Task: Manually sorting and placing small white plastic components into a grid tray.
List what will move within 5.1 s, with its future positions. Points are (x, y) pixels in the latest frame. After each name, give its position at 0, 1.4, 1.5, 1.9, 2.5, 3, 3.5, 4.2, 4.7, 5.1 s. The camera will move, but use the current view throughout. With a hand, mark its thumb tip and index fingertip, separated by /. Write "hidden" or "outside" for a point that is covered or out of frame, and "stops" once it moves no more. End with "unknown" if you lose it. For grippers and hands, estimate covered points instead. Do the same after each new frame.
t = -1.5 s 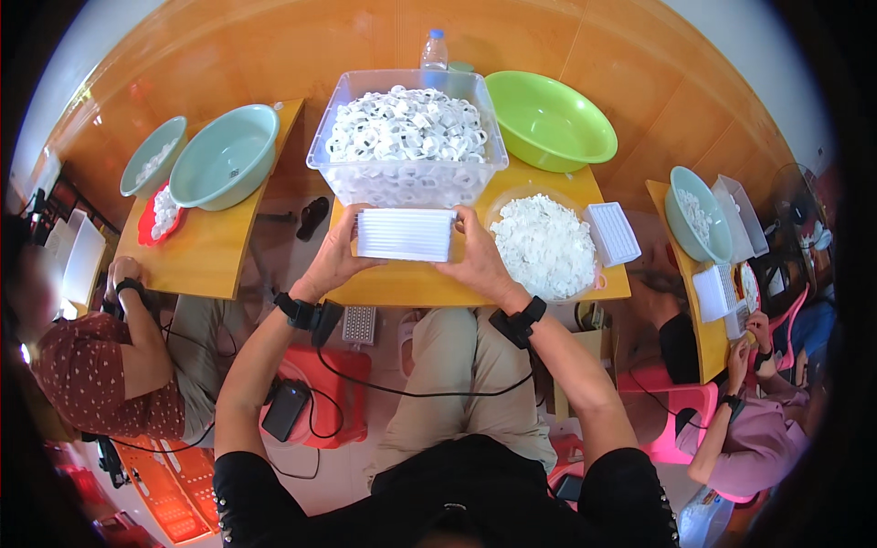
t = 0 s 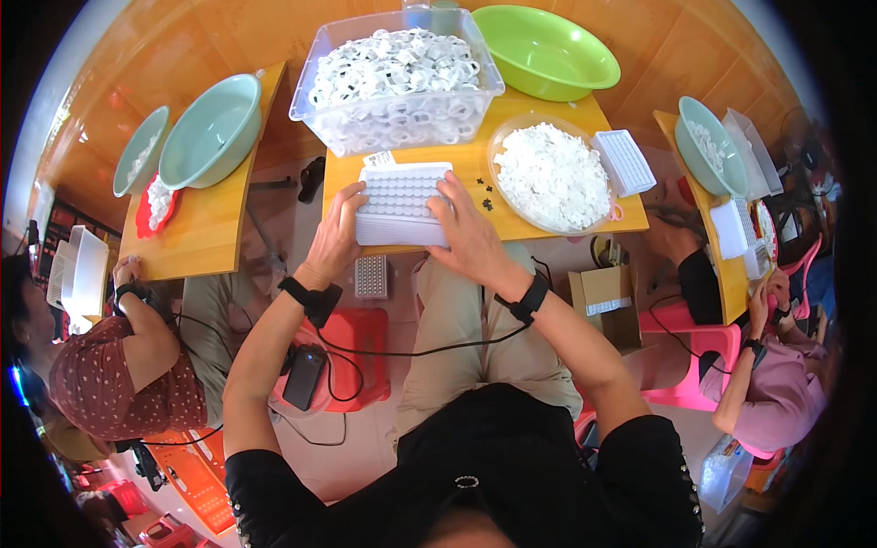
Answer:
stack of white button-cell trays: (401, 212) (418, 193) stops
white grid tray cover: (404, 189) (410, 176) (412, 173) (395, 161) (636, 126) (627, 156) (623, 154) (616, 153) (625, 160) (625, 160)
left hand: (366, 229)/(363, 198) (374, 230)/(356, 183) (376, 229)/(357, 184) (366, 231)/(344, 190) (367, 234)/(350, 193) (370, 229)/(350, 195) (372, 232)/(351, 194) (365, 235)/(352, 195) (361, 230)/(342, 194) (325, 277)/(308, 245)
right hand: (436, 243)/(433, 202) (451, 196)/(450, 193) (452, 188)/(454, 188) (433, 171)/(436, 169) (652, 150)/(655, 155) (623, 178)/(622, 176) (613, 176)/(612, 173) (612, 160)/(608, 151) (603, 198)/(605, 189) (609, 209)/(607, 205)

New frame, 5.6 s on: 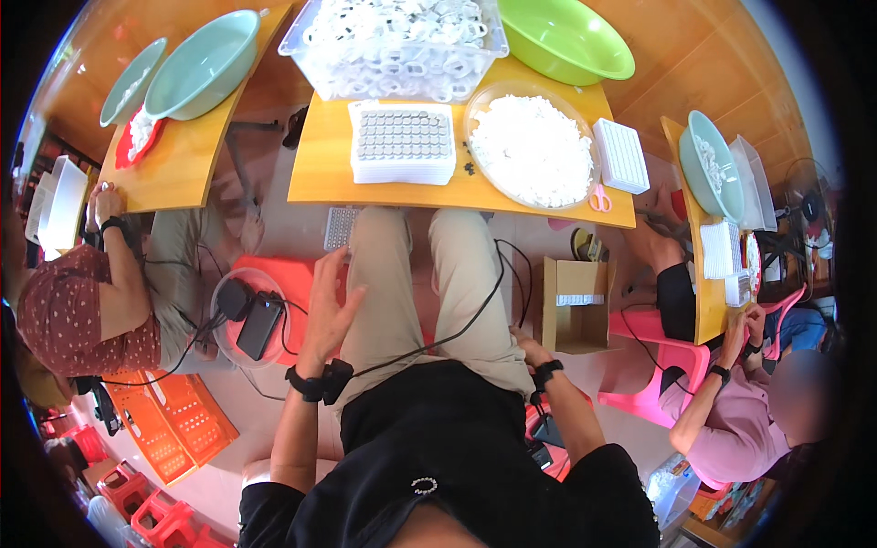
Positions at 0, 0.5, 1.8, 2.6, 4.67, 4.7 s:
left hand: (361, 289)/(345, 251) (388, 273)/(342, 224) (375, 328)/(395, 282) (452, 337)/(557, 239) (275, 167)/(268, 126) (300, 166)/(288, 127)
right hand: (500, 337)/(493, 332) (506, 325)/(497, 319) (570, 257)/(589, 154) unknown

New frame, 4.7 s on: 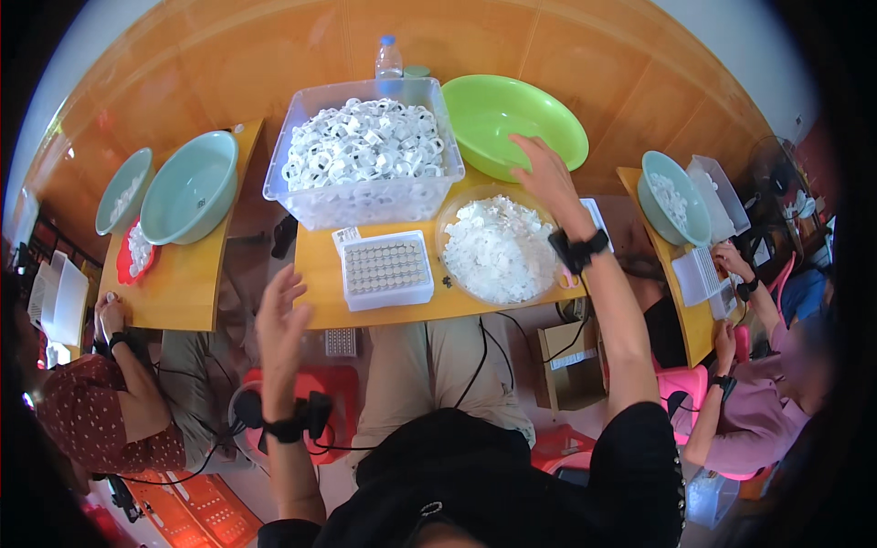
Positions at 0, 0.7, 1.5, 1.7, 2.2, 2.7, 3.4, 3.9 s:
white plastic LED ring: hidden hidden hidden (417, 153) (416, 191) (395, 310) (384, 332) (391, 326)
left hand: (307, 306)/(289, 268) (344, 270)/(348, 257) (308, 277)/(314, 269) (315, 278)/(318, 271) (304, 290)/(301, 273) (391, 308)/(396, 298) (370, 336)/(379, 320) (373, 329)/(386, 312)
right hand: (518, 169)/(513, 142) (429, 288)/(428, 278) (423, 151)/(423, 143) (415, 161)/(414, 153) (432, 180)/(415, 181) (410, 301)/(405, 302) (438, 287)/(437, 283) (430, 294)/(433, 288)

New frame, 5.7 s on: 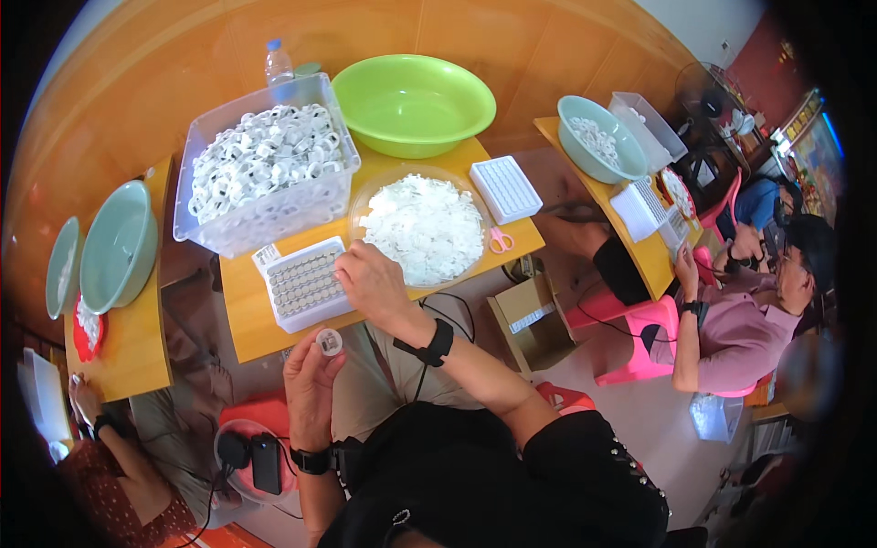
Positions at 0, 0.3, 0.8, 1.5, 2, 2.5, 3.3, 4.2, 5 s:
white plastic LED ring: (329, 342) (331, 342) (335, 340) (340, 340) (344, 340) (354, 337) (341, 343) (360, 346) (363, 340)
silver button cell: hidden (332, 266) (341, 316) (338, 339) (343, 339) hidden hidden hidden hidden
small white plastic cap: hidden hidden hidden hidden hidden hidden hidden (431, 231) (364, 337)
right hand: (342, 272)/(345, 269) (342, 274)/(341, 271) (352, 316)/(345, 308) (357, 340)/(344, 336) (355, 337)/(348, 330) (358, 334)/(358, 327) (451, 249)/(450, 244) (433, 235)/(431, 226) (372, 335)/(368, 328)

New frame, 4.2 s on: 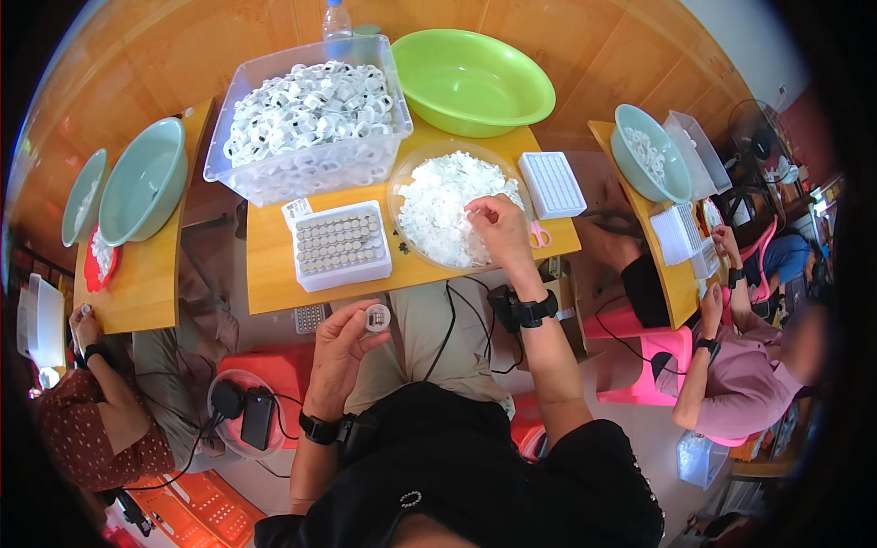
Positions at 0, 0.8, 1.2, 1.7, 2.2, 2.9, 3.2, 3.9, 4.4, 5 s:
small white plastic cap: (469, 212) (383, 309) (383, 312) (385, 312) (383, 311) (380, 309) (378, 308) (374, 309) hidden hidden
right hand: (470, 217)/(469, 208) (391, 309)/(389, 302) (392, 313)/(389, 305) (393, 313)/(391, 305) (400, 306)/(397, 294) (388, 310)/(388, 305) (384, 311)/(386, 306) (381, 309)/(384, 308) (383, 307)/(381, 290) (387, 314)/(384, 295)

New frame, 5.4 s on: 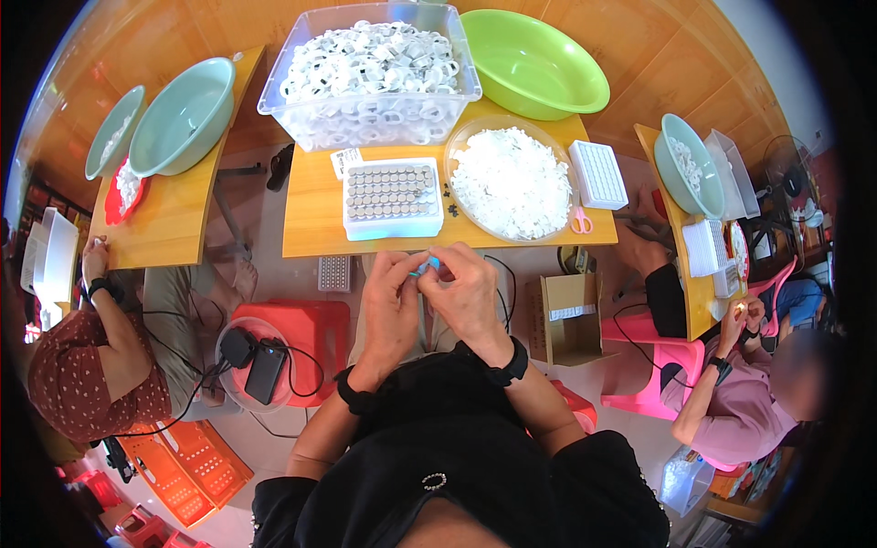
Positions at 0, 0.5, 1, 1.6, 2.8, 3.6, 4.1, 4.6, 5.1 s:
white plastic LED ring: (428, 266) (423, 255) (499, 168) hidden hidden hidden hidden hidden hidden
white plastic LED ring: hidden hidden hidden hidden (418, 272) (392, 257) (391, 259) (396, 256) (401, 260)
silver button cell: hidden hidden hidden hidden hidden hidden (418, 194) (407, 240) (401, 257)
left hand: (409, 281)/(425, 256) (418, 264)/(418, 251) (441, 256)/(433, 221) (421, 281)/(427, 272) (404, 268)/(418, 250) (374, 254)/(392, 240) (369, 255)/(392, 240) (373, 255)/(393, 236) (385, 261)/(398, 240)
right hand: (430, 270)/(432, 252) (432, 268)/(433, 253) (505, 173)/(505, 163) (460, 79)/(455, 74) (429, 260)/(424, 255) (423, 193)/(430, 195) (424, 196)/(426, 192) (417, 245)/(415, 237) (415, 259)/(413, 254)

